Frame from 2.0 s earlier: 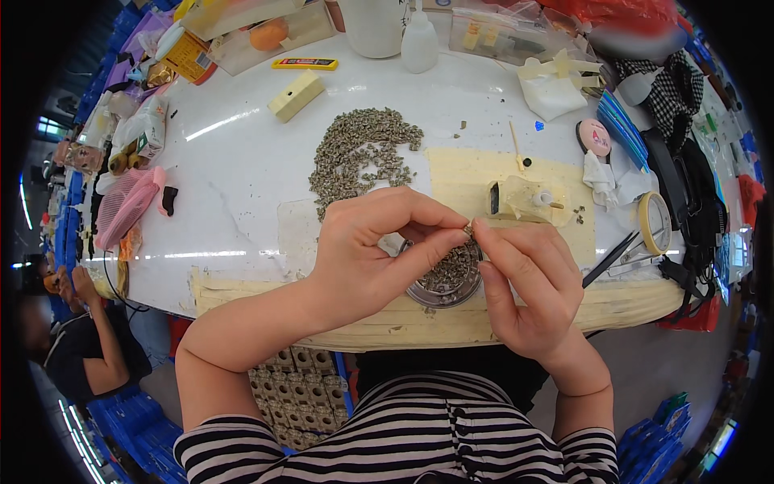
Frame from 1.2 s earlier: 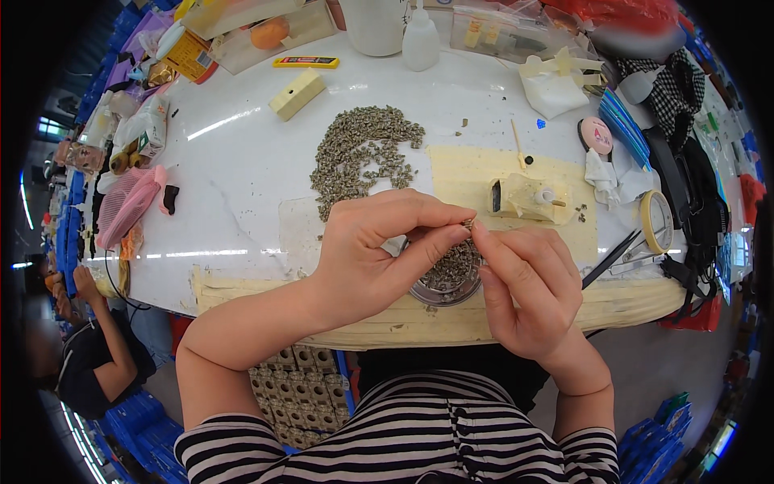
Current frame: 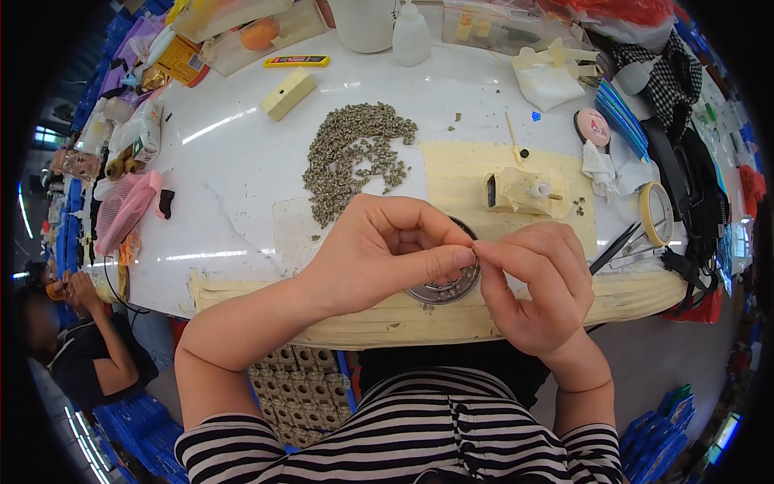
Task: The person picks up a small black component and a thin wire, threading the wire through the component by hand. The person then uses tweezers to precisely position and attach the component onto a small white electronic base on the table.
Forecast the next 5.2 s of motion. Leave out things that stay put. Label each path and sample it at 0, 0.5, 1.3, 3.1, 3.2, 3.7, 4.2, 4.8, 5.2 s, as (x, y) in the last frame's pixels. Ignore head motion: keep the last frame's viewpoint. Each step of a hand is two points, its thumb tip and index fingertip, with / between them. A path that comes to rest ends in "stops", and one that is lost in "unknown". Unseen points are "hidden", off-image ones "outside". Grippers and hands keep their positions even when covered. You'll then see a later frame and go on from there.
thin needle applicator with wooden handle: (554, 197) (554, 197) (552, 196) (528, 251) (528, 251) (532, 251) (570, 191) (557, 190) (557, 190)
left hand: (458, 260)/(464, 248) (450, 263)/(458, 245) (440, 247)/(455, 237) (449, 261)/(463, 246) (448, 262)/(461, 247) (448, 262)/(462, 247) (441, 256)/(456, 243) (448, 265)/(466, 251) (444, 255)/(459, 238)
right hand: (487, 262)/(485, 241) (484, 259)/(491, 246) (559, 205)/(567, 193) (532, 256)/(536, 237) (531, 254)/(537, 238) (547, 253)/(547, 237) (579, 190)/(587, 186) (477, 267)/(479, 256) (478, 270)/(484, 245)

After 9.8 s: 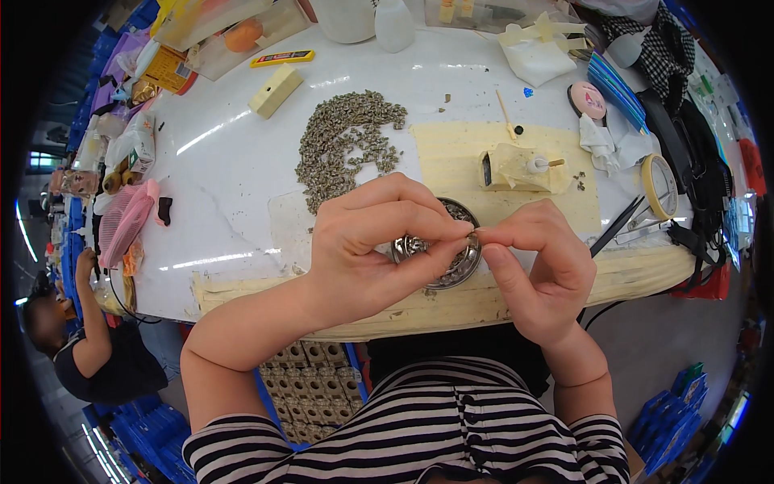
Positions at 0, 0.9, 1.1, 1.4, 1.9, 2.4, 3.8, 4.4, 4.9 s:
tiny metal component: (472, 236) (475, 243) (473, 231) (476, 236) (482, 248) (472, 235) (467, 231) (471, 229) (476, 235)
thin needle applicator with wooden handle: (554, 163) (554, 163) (554, 163) (554, 163) (554, 163) (554, 163) (554, 163) (575, 216) (531, 234)
left hand: (447, 246)/(460, 233) (449, 250)/(464, 237) (446, 244)/(460, 229) (450, 247)/(464, 231) (455, 258)/(473, 243) (450, 246)/(460, 231) (443, 243)/(457, 228) (446, 246)/(459, 228) (450, 250)/(465, 231)
right hand: (480, 253)/(485, 232) (478, 256)/(484, 237) (480, 255)/(484, 227) (478, 256)/(477, 229) (478, 260)/(479, 247) (483, 254)/(484, 232) (576, 177)/(587, 158) (568, 213)/(584, 203) (537, 237)/(541, 220)

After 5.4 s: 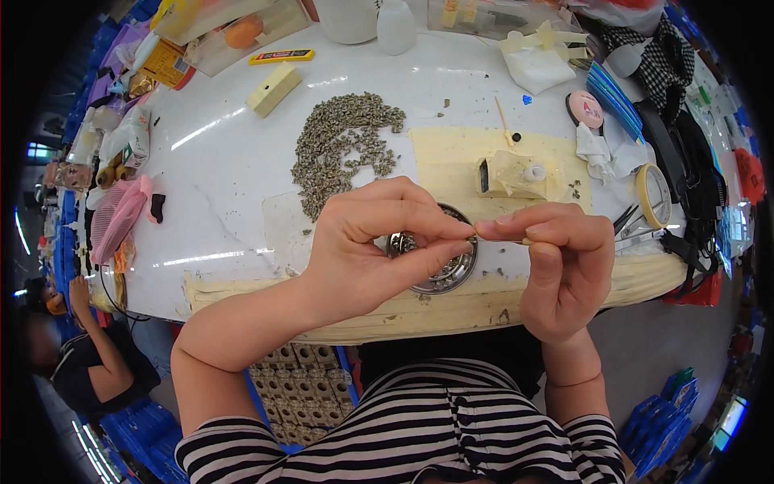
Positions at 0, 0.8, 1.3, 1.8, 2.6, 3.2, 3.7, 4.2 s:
tiny metal component: (472, 240) (465, 234) (467, 234) (473, 242) (481, 257) (483, 267) stops
thin needle applicator with wooden handle: (522, 242) (577, 178) (551, 170) stops
left hand: (446, 255)/(463, 235) (439, 247)/(455, 231) (440, 248)/(455, 232) (450, 251)/(465, 235) (458, 263)/(469, 249) (461, 273)/(474, 256) stops
right hand: (526, 242)/(533, 230) (580, 177)/(591, 175) (490, 248)/(490, 231) (475, 245)/(486, 239) (483, 257)/(490, 255) (484, 264)/(491, 258) stops

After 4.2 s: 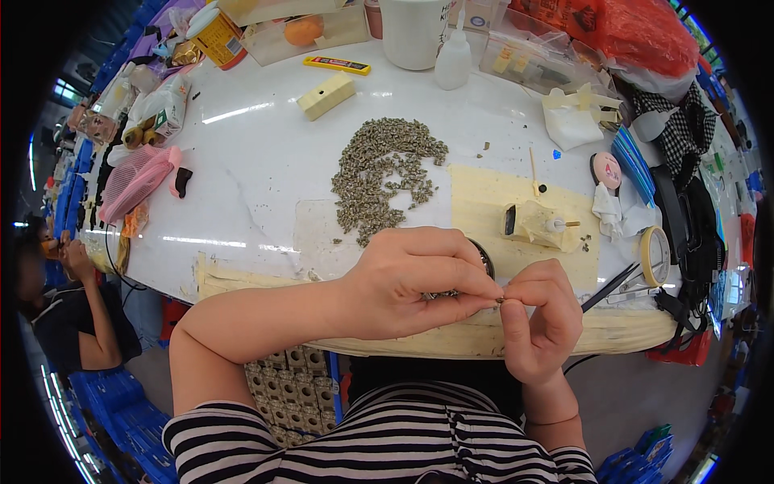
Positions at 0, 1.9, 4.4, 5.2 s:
tiny metal component: (499, 300) (500, 304) (500, 303) (494, 279)
left hand: (479, 304)/(493, 292) (478, 308)/(495, 297) (478, 306)/(492, 294) (475, 284)/(486, 272)
right hand: (497, 297)/(504, 294) (496, 301)/(504, 298) (499, 302)/(506, 300) (496, 297)/(498, 274)

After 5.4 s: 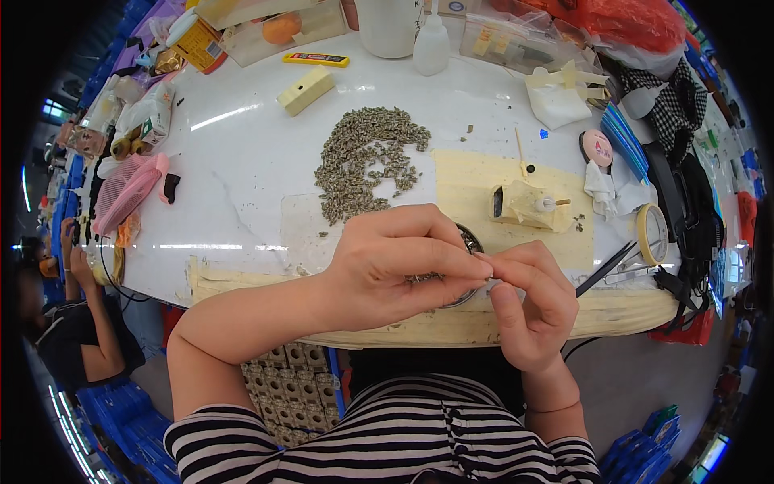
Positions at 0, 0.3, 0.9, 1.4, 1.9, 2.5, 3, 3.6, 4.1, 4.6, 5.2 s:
right hand: (485, 287)/(486, 264) (486, 288)/(496, 280) stops

